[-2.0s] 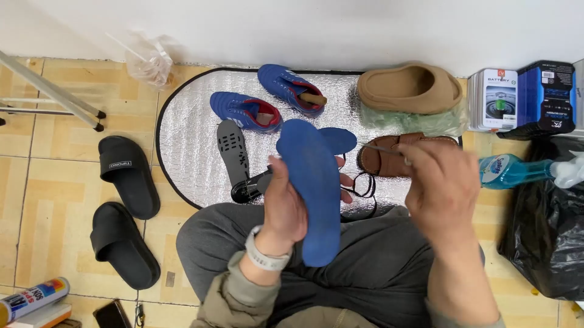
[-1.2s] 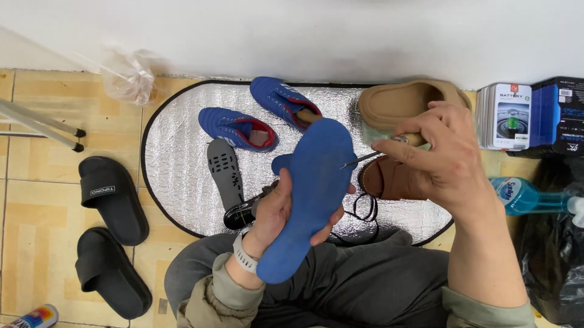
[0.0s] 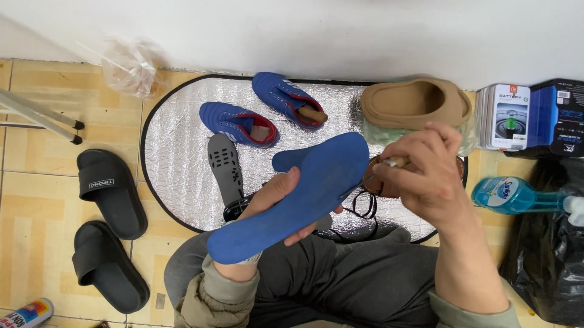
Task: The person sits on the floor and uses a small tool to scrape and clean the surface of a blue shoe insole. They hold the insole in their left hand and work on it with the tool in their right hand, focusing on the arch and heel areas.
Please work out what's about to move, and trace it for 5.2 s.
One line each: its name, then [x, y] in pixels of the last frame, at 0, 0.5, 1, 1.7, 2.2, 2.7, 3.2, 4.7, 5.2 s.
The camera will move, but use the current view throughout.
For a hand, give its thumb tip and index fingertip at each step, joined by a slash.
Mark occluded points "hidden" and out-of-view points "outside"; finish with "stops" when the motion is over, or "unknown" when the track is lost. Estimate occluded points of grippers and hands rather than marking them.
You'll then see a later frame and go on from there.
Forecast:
blue shoe insole: [297, 201] [299, 201] [301, 200] [305, 202] [314, 198] stops
wooden-handled metal tool: [386, 166] [389, 169] [393, 168] [387, 173] [382, 183] [373, 184] [378, 184] [394, 169] [395, 162]
left hand: [289, 169]/[336, 183] [287, 169]/[333, 190] [289, 165]/[332, 197] [293, 168]/[333, 205] [301, 166]/[333, 202] [296, 166]/[333, 186] [295, 169]/[319, 213] [294, 166]/[323, 213] [292, 175]/[338, 180]
right hand: [389, 173]/[375, 173] [384, 168]/[376, 176] [388, 167]/[386, 175] [384, 173]/[376, 178] [377, 182]/[370, 186] [370, 189]/[362, 188] [373, 175]/[366, 194] [388, 162]/[377, 176] [397, 150]/[386, 167]

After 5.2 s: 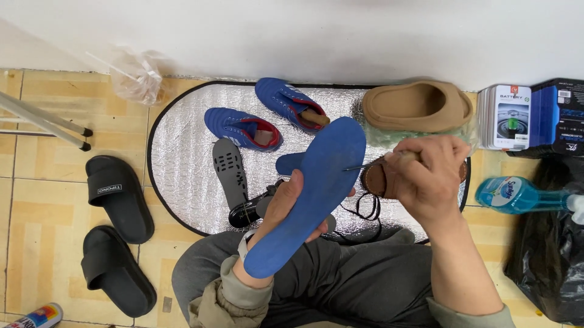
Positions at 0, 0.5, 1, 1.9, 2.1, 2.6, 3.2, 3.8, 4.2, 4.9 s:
blue shoe insole: [313, 197] [316, 199] [301, 189] [299, 187] [300, 187] [298, 186] [299, 187] [291, 189] [295, 190] [303, 194]
wooden-handled metal tool: [393, 159] [402, 157] [371, 172] [341, 189] [338, 190] [341, 191] [341, 191] [330, 197] [337, 194] [340, 192]
left hand: [291, 172]/[337, 177] [294, 181]/[342, 187] [303, 196]/[313, 149] [306, 197]/[293, 147] [306, 198]/[295, 148] [304, 197]/[291, 150] [305, 199]/[294, 151] [301, 202]/[292, 153] [301, 204]/[294, 156] [308, 209]/[304, 160]
right hand: [395, 147]/[384, 164] [411, 153]/[393, 161] [370, 180]/[369, 166] [346, 203]/[336, 180] [346, 206]/[334, 185] [347, 212]/[335, 188] [350, 208]/[338, 185] [337, 219]/[326, 193] [346, 210]/[336, 187] [350, 208]/[338, 186]

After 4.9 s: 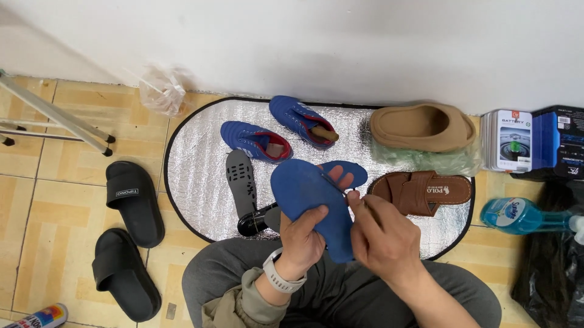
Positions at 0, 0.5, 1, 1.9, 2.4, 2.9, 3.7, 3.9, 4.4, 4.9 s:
blue shoe insole: [318, 200] [320, 203] [331, 225] [319, 238] [313, 235] [312, 237] [312, 234] [309, 234] [311, 234] [313, 237]
wooden-handled metal tool: [354, 200] [355, 201] [408, 165] [405, 165] [415, 169] [391, 189] [393, 183] [386, 189] [389, 185] [390, 187]
left hand: [323, 215]/[320, 168] [323, 217]/[324, 169] [319, 202]/[354, 214] [309, 186]/[359, 208] [309, 184]/[360, 210] [312, 187]/[361, 209] [314, 184]/[360, 206] [310, 182]/[359, 204] [310, 182]/[357, 203] [308, 176]/[355, 219]
right hand: [363, 215]/[352, 193] [359, 221]/[349, 200] [413, 169]/[401, 161] [417, 165]/[400, 167] [418, 166]/[404, 172] [395, 189]/[380, 195] [393, 177]/[382, 183] [395, 181]/[379, 190] stops

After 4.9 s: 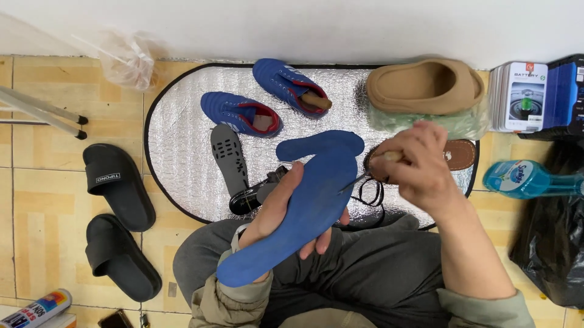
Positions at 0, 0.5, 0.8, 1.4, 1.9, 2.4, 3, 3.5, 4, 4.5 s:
blue shoe insole: [298, 220] [295, 212] [300, 212] [296, 211] [301, 196] [286, 192] [269, 217] [277, 214] [290, 216] [293, 207]
wooden-handled metal tool: [383, 160] [367, 176] [366, 178] [375, 165] [413, 145] [341, 214] [326, 228] [326, 230] [331, 220] [337, 233]
left hand: [289, 154]/[344, 197] [280, 152]/[339, 184] [280, 150]/[341, 186] [281, 157]/[342, 155] [269, 157]/[322, 132] [238, 186]/[288, 141] [222, 216]/[270, 162] [232, 208]/[273, 166] [249, 209]/[288, 169] [255, 204]/[293, 173]
right hand: [389, 152]/[373, 167] [373, 163]/[355, 184] [371, 167]/[355, 186] [380, 155]/[366, 172] [414, 149]/[417, 132] [342, 229]/[355, 211] [330, 236]/[335, 228] [329, 237]/[335, 229] [335, 227]/[339, 216] [338, 238]/[344, 231]

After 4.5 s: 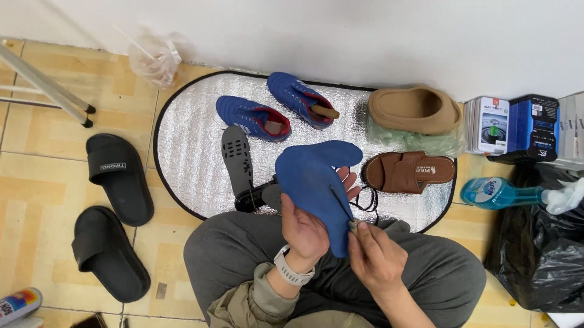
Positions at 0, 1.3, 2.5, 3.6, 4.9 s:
blue shoe insole: [320, 196] [352, 233] [346, 275] [344, 257] [344, 264]
wooden-handled metal tool: [354, 225] [404, 248] [438, 228] [413, 229] [417, 233]
left hand: [286, 192]/[321, 166] [323, 217]/[368, 215] [336, 231]/[385, 257] [335, 214]/[379, 238] [339, 204]/[376, 268]
right hand: [354, 230]/[362, 222] [400, 259]/[414, 247] [460, 230]/[438, 218] [431, 214]/[405, 223] [431, 218]/[410, 225]

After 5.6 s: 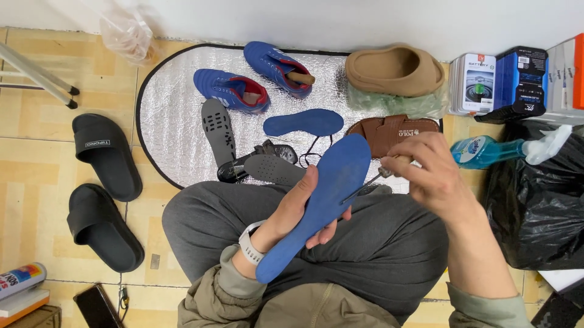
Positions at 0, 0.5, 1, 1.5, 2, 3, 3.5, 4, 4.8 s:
blue shoe insole: [320, 207] [320, 206] [316, 212] [319, 214] [324, 215] [307, 140] [306, 150] [307, 147] [305, 153]
wooden-handled metal tool: [386, 170] [386, 169] [393, 160] [392, 162] [381, 166] [360, 110] [353, 121] [348, 133] [348, 132]
left hand: [308, 156]/[347, 201] [305, 159]/[347, 197] [300, 155]/[348, 218] [303, 157]/[352, 220] [297, 170]/[354, 221] [274, 113]/[330, 112] [284, 117]/[327, 114] [289, 112]/[330, 123] [284, 114]/[331, 136]
right hand: [399, 158]/[380, 164] [400, 153]/[381, 163] [410, 145]/[388, 154] [406, 147]/[390, 155] [390, 157]/[379, 158] [364, 116]/[363, 102] [363, 110]/[347, 117] [368, 139]/[346, 124] [359, 117]/[341, 128]

